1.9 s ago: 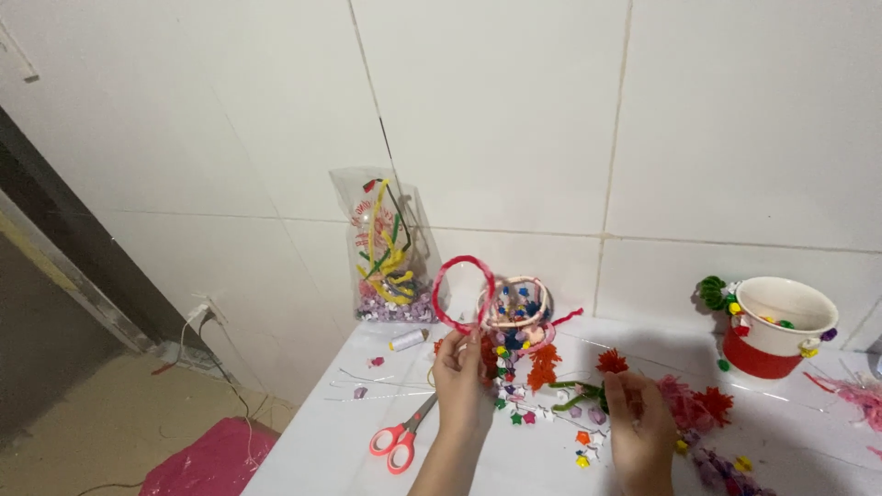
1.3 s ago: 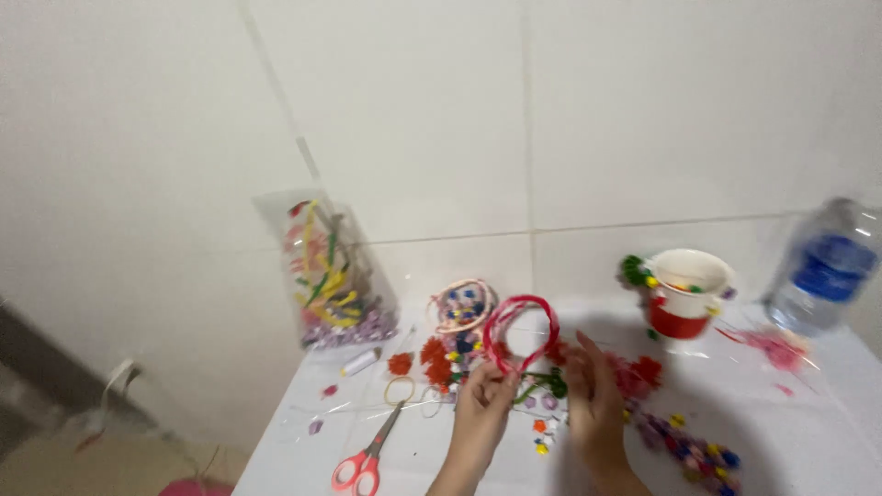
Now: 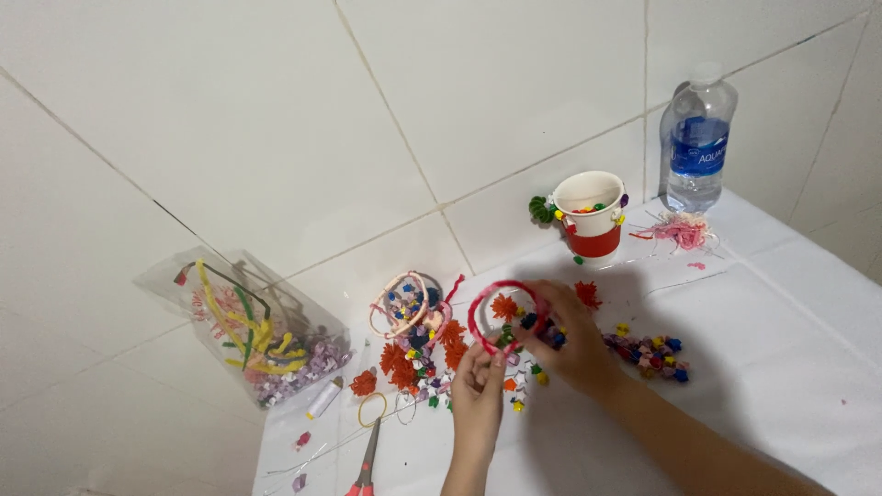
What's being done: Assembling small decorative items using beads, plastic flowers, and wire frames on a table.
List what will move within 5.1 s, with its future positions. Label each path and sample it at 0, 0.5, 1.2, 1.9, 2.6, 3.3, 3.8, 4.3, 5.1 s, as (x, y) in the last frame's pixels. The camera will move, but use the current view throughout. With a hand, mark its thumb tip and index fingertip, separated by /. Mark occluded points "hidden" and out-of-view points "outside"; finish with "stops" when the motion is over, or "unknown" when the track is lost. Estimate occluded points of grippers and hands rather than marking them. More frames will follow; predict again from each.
red and pink pipe-cleaner ring: (506, 317) (504, 318) (503, 320) (482, 321) (491, 314) (484, 319) (478, 323) (480, 338) (489, 312)
left hand: (502, 354)/(498, 334) (508, 355)/(508, 349) (497, 361)/(494, 332) (478, 354)/(461, 335) (488, 359)/(475, 332) (494, 359)/(492, 360) (494, 363)/(495, 354) (509, 372)/(503, 361) (491, 356)/(489, 350)
right hand: (515, 333)/(524, 285) (503, 381)/(512, 287) (503, 375)/(511, 292) (507, 348)/(511, 311) (496, 364)/(482, 353) (499, 367)/(486, 344) (498, 360)/(483, 352) (521, 367)/(507, 362) (505, 353)/(497, 347)

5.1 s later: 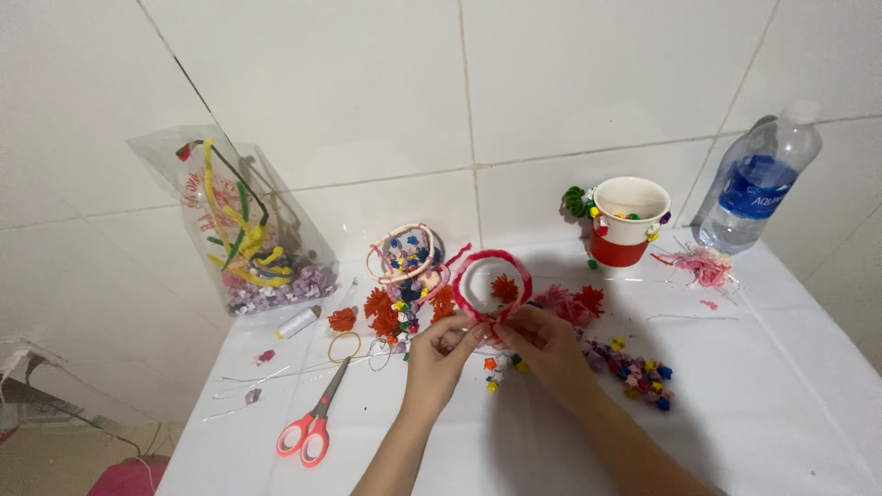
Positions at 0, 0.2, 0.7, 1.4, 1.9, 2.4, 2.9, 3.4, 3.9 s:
red and pink pipe-cleaner ring: (492, 287) (487, 292) (475, 304) (485, 312) (491, 286) (481, 297) (492, 330) (505, 350) (521, 374)
left hand: (480, 330)/(479, 323) (486, 332)/(480, 324) (492, 346)/(488, 339) (503, 355)/(507, 348) (484, 331)/(489, 327) (485, 332)/(485, 336) (512, 372)/(523, 362) (528, 424)/(530, 415) (510, 393)/(511, 376)
right hand: (497, 331)/(490, 323) (492, 334)/(486, 330) (502, 341)/(493, 331) (510, 352)/(500, 350) (499, 330)/(498, 319) (496, 335)/(492, 332) (516, 364)/(503, 363) (559, 473)/(547, 448) unknown

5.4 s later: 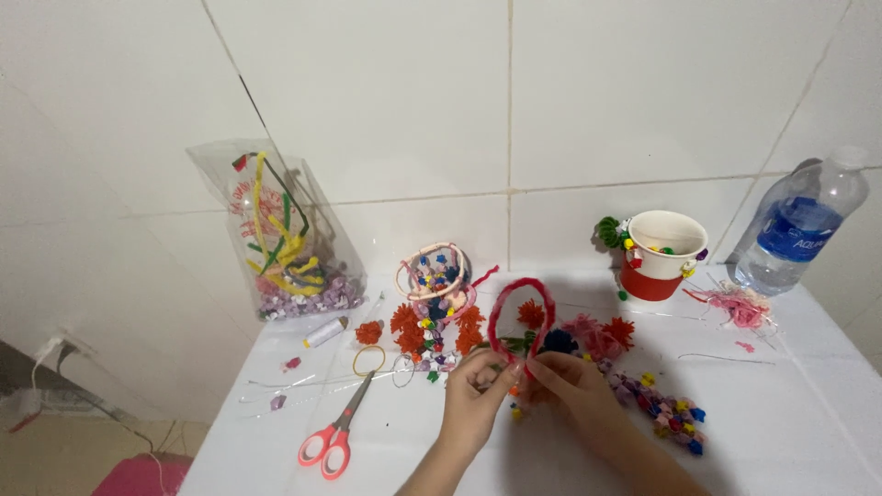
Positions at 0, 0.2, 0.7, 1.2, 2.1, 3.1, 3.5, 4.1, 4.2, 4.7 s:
red and pink pipe-cleaner ring: (521, 320) (516, 329) (554, 346) (641, 248) (668, 216) stops
pink artificial flower: (590, 335) (590, 335) (590, 335) (590, 335) (590, 335) (590, 335) (590, 335) (590, 335) (588, 330) (575, 292)
left hand: (519, 366)/(512, 373) (524, 369)/(519, 379) (541, 387)/(540, 392) (554, 396)/(559, 384) (555, 390)/(559, 386) (508, 359)/(516, 350) (500, 351)/(510, 345) (514, 362)/(522, 356) (514, 361)/(522, 355) (514, 354)/(519, 343)
right hand: (528, 363)/(518, 371) (534, 370)/(522, 375) (585, 349)/(571, 350) (691, 238)/(663, 231) (685, 198)/(689, 205) (664, 435)/(648, 381) (628, 404)/(633, 392) (598, 349)/(631, 352) (600, 348)/(619, 344) (588, 294)/(582, 293)

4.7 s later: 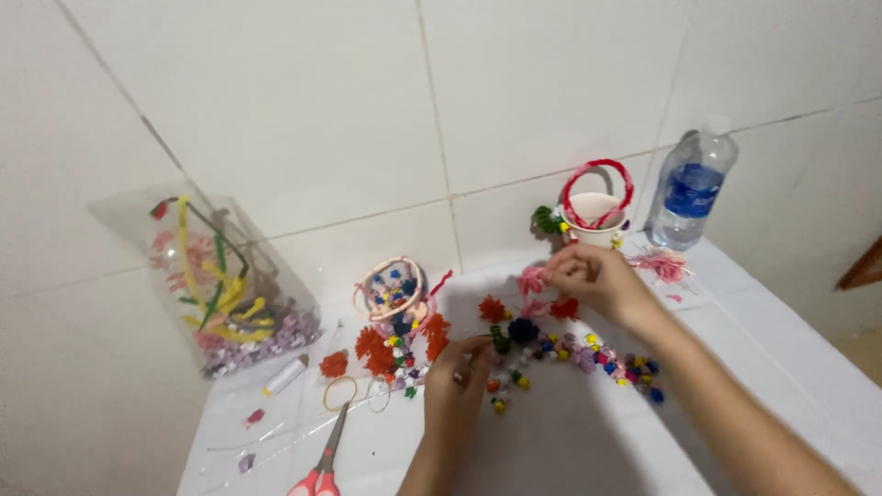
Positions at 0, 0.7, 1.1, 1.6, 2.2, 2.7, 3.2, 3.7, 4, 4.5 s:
pink artificial flower: (533, 281) (484, 352) (497, 358) (526, 328) (505, 353) (502, 350) (499, 355) (499, 357) (502, 355) (509, 366)
left hand: (490, 352)/(491, 340) (472, 352)/(478, 339) (479, 357)/(494, 350) (456, 362)/(447, 315) (497, 358)/(503, 355) (492, 356)/(495, 344) (489, 352)/(494, 353) (484, 352)/(491, 348) (492, 356)/(492, 349) (495, 359)/(497, 357)
right hand: (546, 281)/(541, 281) (506, 371)/(504, 367) (510, 364)/(498, 342) (530, 332)/(525, 316) (507, 350)/(499, 351) (500, 358)/(495, 359) (499, 363)/(489, 365) (498, 362)/(488, 361) (501, 362)/(493, 359) (510, 353)/(504, 361)

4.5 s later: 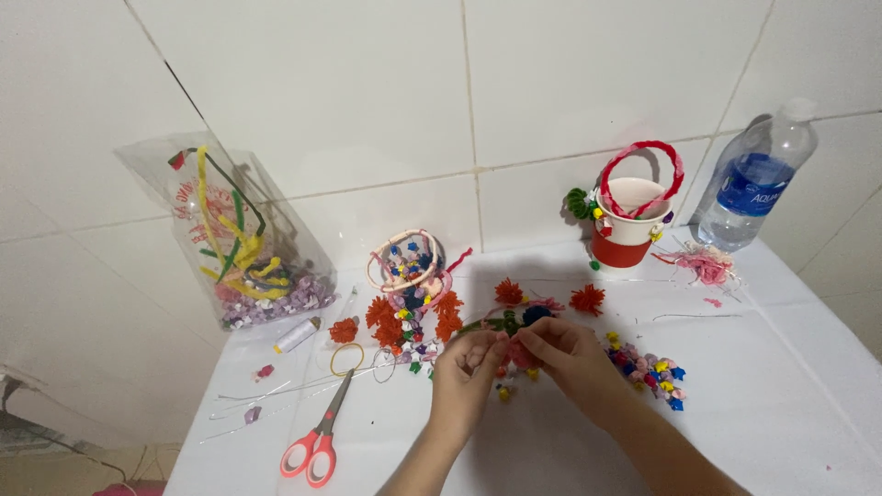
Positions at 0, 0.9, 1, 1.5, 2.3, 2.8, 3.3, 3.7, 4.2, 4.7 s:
pink artificial flower: (517, 350) (502, 338) (499, 336) (506, 344) (507, 362) (507, 333) (504, 338) (503, 341) (529, 317) (506, 342)
left hand: (503, 341)/(506, 339) (488, 334)/(498, 333) (486, 336)/(494, 333) (495, 340)/(501, 351) (503, 358)/(505, 357) (497, 348)/(495, 332) (498, 343)/(500, 324) (469, 335)/(474, 325) (482, 341)/(486, 331) (491, 340)/(498, 346)
right hand: (519, 336)/(513, 344) (511, 340)/(502, 346) (507, 341)/(500, 345) (504, 349)/(499, 354) (511, 370)/(511, 376) (520, 346)/(514, 324) (522, 352)/(512, 329) (522, 350)/(512, 334) (530, 331)/(522, 315) (513, 343)/(504, 337)

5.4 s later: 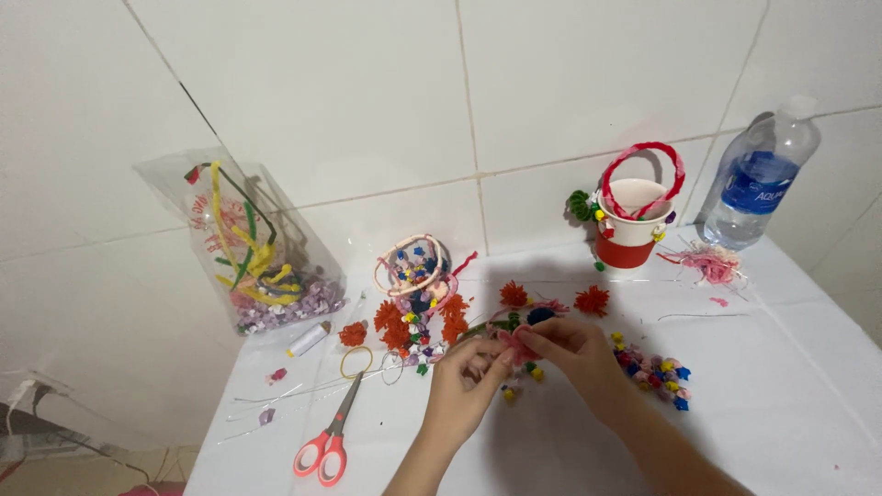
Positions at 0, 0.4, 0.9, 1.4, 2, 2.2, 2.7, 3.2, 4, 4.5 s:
right hand: (522, 337)/(515, 339) (508, 357)/(507, 361) (510, 354)/(505, 357) (512, 346)/(504, 351) (516, 344)/(511, 337) (509, 349)/(505, 339) (518, 359)/(510, 356) (738, 301)/(725, 297) (729, 265)/(738, 276) (661, 282)/(645, 273)

